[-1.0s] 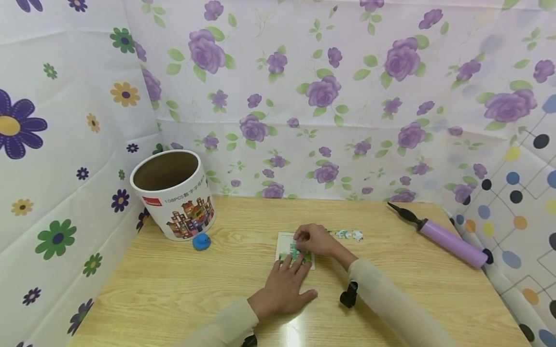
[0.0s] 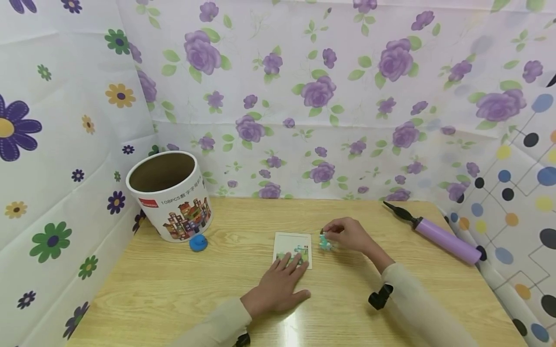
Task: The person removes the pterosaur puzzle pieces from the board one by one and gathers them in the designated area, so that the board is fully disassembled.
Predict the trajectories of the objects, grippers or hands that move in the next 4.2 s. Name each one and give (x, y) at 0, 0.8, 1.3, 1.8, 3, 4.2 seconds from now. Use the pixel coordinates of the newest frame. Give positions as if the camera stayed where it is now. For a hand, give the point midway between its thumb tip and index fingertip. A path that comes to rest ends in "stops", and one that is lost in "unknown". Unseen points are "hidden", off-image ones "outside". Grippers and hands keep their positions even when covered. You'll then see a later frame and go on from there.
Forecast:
teal pterosaur body puzzle piece: (325, 244) (340, 246) stops
right hand: (320, 232) (336, 236) (334, 238) (331, 236) (297, 242) (297, 242)

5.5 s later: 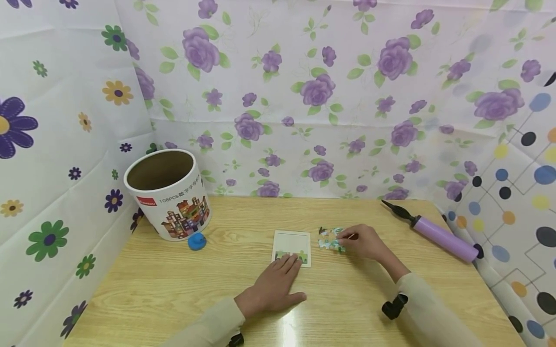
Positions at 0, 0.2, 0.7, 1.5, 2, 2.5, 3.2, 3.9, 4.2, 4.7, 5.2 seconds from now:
pale blue and teal wing puzzle piece: (339, 241) (347, 245) (352, 245) stops
green corner puzzle piece with dark patch: (281, 255) (281, 255) (281, 255) (281, 255) (281, 255) (281, 255) (281, 255) (281, 256) (281, 255) (287, 250) (307, 249)
right hand: (333, 238) (340, 238) (347, 239) (344, 239) (325, 239) (298, 237) (279, 243) (277, 248) (277, 246) (285, 239) (304, 237)

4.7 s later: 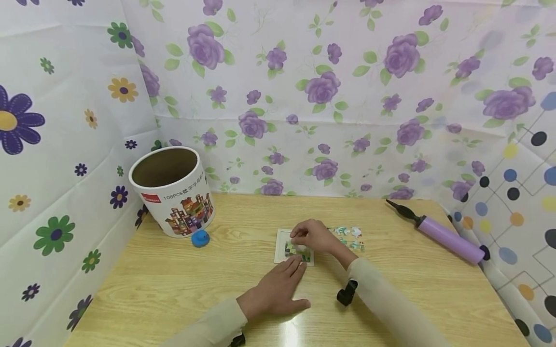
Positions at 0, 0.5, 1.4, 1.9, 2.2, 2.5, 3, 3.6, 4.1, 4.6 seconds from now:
green corner puzzle piece with dark patch: (290, 249) (310, 248) (328, 258) stops
right hand: (288, 238) (307, 236) (324, 249) (323, 250) (324, 250) (323, 248) (317, 249) (302, 245) (289, 247) (287, 250)

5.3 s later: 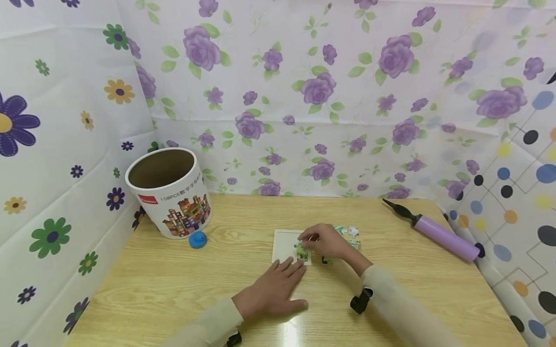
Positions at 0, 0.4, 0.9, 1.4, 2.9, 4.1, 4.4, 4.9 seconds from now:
light green edge puzzle piece: (301, 249) (319, 247) (337, 253) (342, 259) hidden hidden hidden (342, 259)
green and yellow corner puzzle piece: (303, 255) (303, 255) (303, 255) (303, 255) (303, 256) (309, 251) (322, 250) (344, 252)
right hand: (297, 240) (314, 240) (332, 246) (335, 252) (300, 248) (305, 242) (317, 239) (338, 242)

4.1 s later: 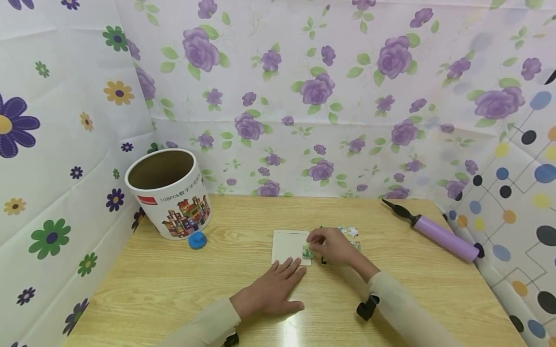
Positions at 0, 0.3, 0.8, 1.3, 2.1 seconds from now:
green and yellow corner puzzle piece: (308, 252) (322, 250) (343, 253) (357, 259) (359, 260)
right hand: (304, 243) (316, 240) (338, 242) (350, 247) (353, 251)

